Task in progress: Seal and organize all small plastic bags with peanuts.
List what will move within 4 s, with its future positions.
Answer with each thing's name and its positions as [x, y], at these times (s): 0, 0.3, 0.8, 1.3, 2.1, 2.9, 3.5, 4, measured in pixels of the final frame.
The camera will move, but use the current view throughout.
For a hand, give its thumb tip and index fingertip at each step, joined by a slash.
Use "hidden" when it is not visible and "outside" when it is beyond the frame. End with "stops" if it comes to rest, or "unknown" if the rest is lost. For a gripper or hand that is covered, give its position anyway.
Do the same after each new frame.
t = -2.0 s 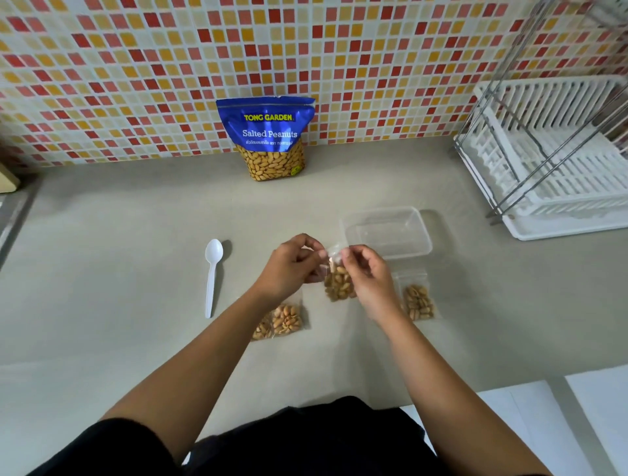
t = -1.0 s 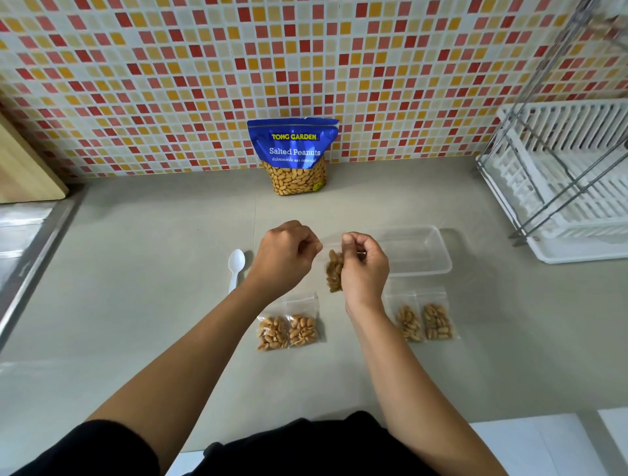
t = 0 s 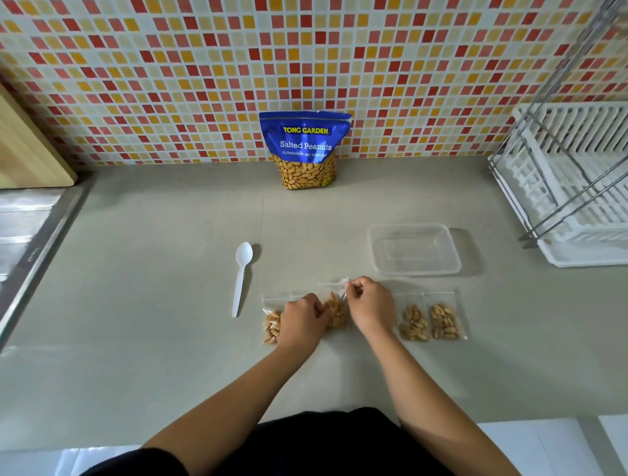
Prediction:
small plastic bag of peanuts: [413, 319] [413, 319] [417, 316] [414, 314] [360, 276] [343, 259] [330, 273] [295, 312]
left hand: [328, 310]/[322, 315] [333, 307]/[323, 311] [391, 301]/[388, 295] [394, 300]/[390, 290] [331, 248]/[335, 252] [335, 235]/[334, 238] [317, 248]/[307, 253] [292, 314]/[275, 317]
right hand: [350, 281]/[351, 288] [352, 283]/[358, 287] [426, 306]/[417, 282] [424, 302]/[415, 291] [374, 243]/[370, 244] [354, 236]/[349, 240] [343, 242]/[339, 246] [304, 287]/[304, 288]

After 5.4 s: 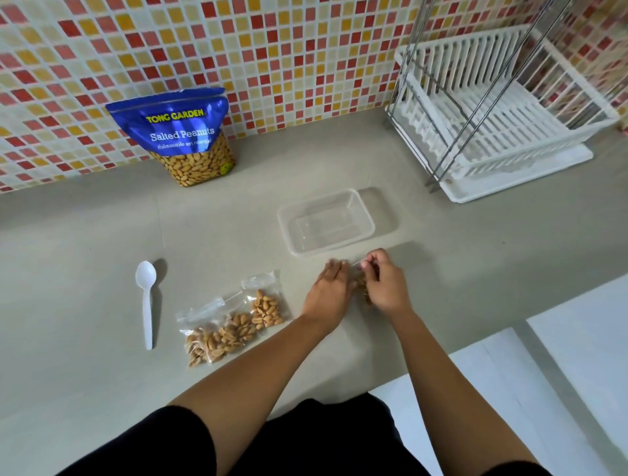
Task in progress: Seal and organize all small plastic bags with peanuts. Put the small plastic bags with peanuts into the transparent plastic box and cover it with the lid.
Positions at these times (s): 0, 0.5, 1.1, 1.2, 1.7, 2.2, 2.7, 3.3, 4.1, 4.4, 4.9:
small plastic bag of peanuts: [362, 283] [348, 279] [267, 266] [254, 265] [254, 267] [262, 261] [242, 282] [256, 314] [254, 320] stops
transparent plastic box: [326, 223] [326, 223] [326, 223] [326, 223] [326, 223] [326, 223] [326, 223] [326, 223] [321, 223] [245, 232] [227, 241]
transparent plastic lid: [326, 221] [326, 221] [326, 221] [326, 221] [326, 221] [326, 221] [326, 221] [326, 221] [321, 221] [246, 229] [229, 239]
left hand: [352, 278]/[345, 257] [337, 261]/[333, 251] [251, 239]/[237, 231] [238, 234]/[228, 222] [242, 228]/[245, 231] [234, 242]/[217, 256] [234, 280]/[224, 287] [241, 305]/[224, 305] [284, 235]/[274, 228] [209, 252]/[200, 233] [190, 261]/[185, 243]
right hand: [365, 263]/[366, 264] [350, 253]/[349, 252] [266, 230]/[266, 232] [257, 229]/[256, 230] [263, 230]/[257, 235] [268, 227]/[263, 230] [246, 249]/[243, 254] [256, 286]/[261, 278] [351, 219]/[351, 204] [291, 238]/[285, 207] [273, 246]/[270, 217]

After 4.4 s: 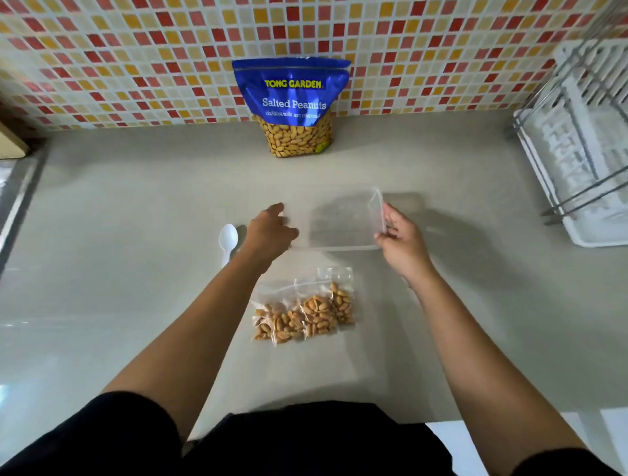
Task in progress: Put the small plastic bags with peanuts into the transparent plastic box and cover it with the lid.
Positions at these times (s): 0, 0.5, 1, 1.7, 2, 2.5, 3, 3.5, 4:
small plastic bag of peanuts: [341, 299] [341, 299] [341, 299] [341, 299] [341, 299] [341, 299] [340, 299] [358, 267] [325, 232]
transparent plastic box: [334, 221] [313, 226] [311, 225] [311, 231] [314, 226] [311, 226] stops
transparent plastic lid: [334, 218] [314, 224] [312, 220] [360, 175] [410, 219] [403, 227] stops
left hand: [294, 233]/[287, 210] [274, 238]/[271, 217] [272, 223]/[262, 225] [280, 169]/[274, 159] [269, 232]/[261, 219] [256, 237]/[259, 219] [257, 239]/[259, 220] [256, 238]/[260, 224] [253, 239]/[260, 227]
right hand: [379, 239]/[380, 205] [356, 242]/[359, 210] [349, 224]/[360, 204] [414, 179]/[424, 155] [426, 234]/[442, 222] [425, 239]/[436, 232] [351, 283]/[351, 284] [372, 247]/[367, 244] [326, 238]/[327, 215]

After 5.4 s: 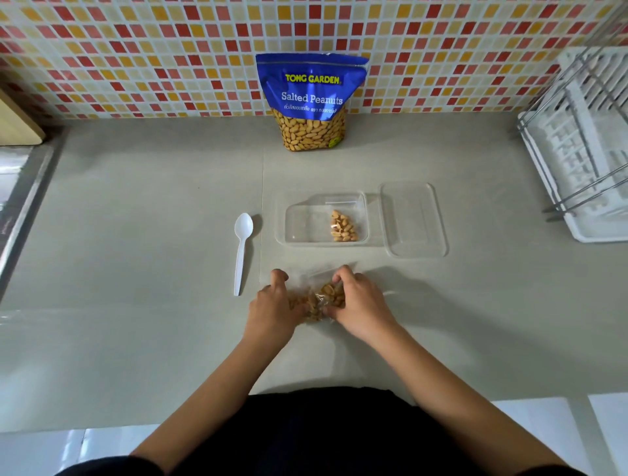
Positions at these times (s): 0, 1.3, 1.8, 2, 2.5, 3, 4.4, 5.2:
small plastic bag of peanuts: [279, 300] [279, 300] [279, 300] [279, 300] [288, 303] [296, 270] [303, 224] [303, 224]
small plastic bag of peanuts: hidden [318, 298] [318, 298] [318, 298] [319, 297] [342, 262] [336, 227] [336, 227]
small plastic bag of peanuts: [299, 300] hidden hidden [295, 228] [295, 228] [295, 228] hidden hidden
small plastic bag of peanuts: [329, 292] [319, 225] [318, 226] [318, 225] [318, 225] [318, 225] hidden hidden
transparent plastic lid: [412, 219] [412, 219] [412, 219] [412, 219] [412, 219] [412, 219] [411, 218] [380, 188]
left hand: [305, 301]/[286, 280] [291, 225]/[294, 209] [298, 216]/[295, 206] [283, 240]/[286, 227] [286, 309]/[285, 283] [292, 279]/[284, 251] [277, 233]/[276, 227] [294, 184]/[289, 176]
right hand: [327, 306]/[333, 282] [332, 231]/[325, 216] [332, 223]/[325, 203] [323, 249]/[320, 232] [317, 312]/[313, 281] [345, 270]/[341, 244] [398, 243]/[436, 225] [430, 169]/[432, 167]

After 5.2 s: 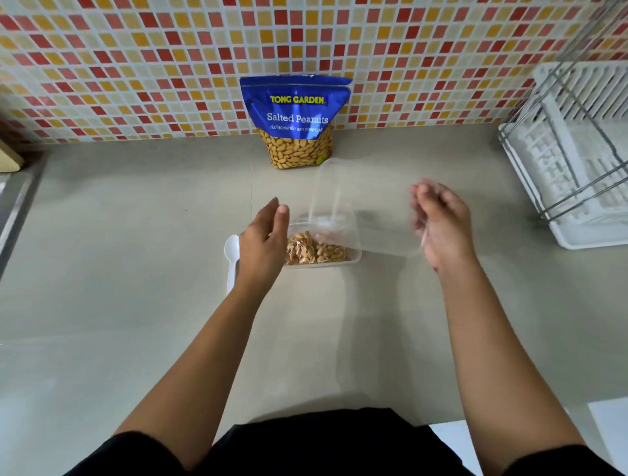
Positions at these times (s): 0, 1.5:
transparent plastic lid: [369, 206] [312, 247]
left hand: [284, 207]/[277, 198] [256, 248]/[267, 248]
right hand: [418, 187]/[420, 185] [351, 236]/[354, 222]

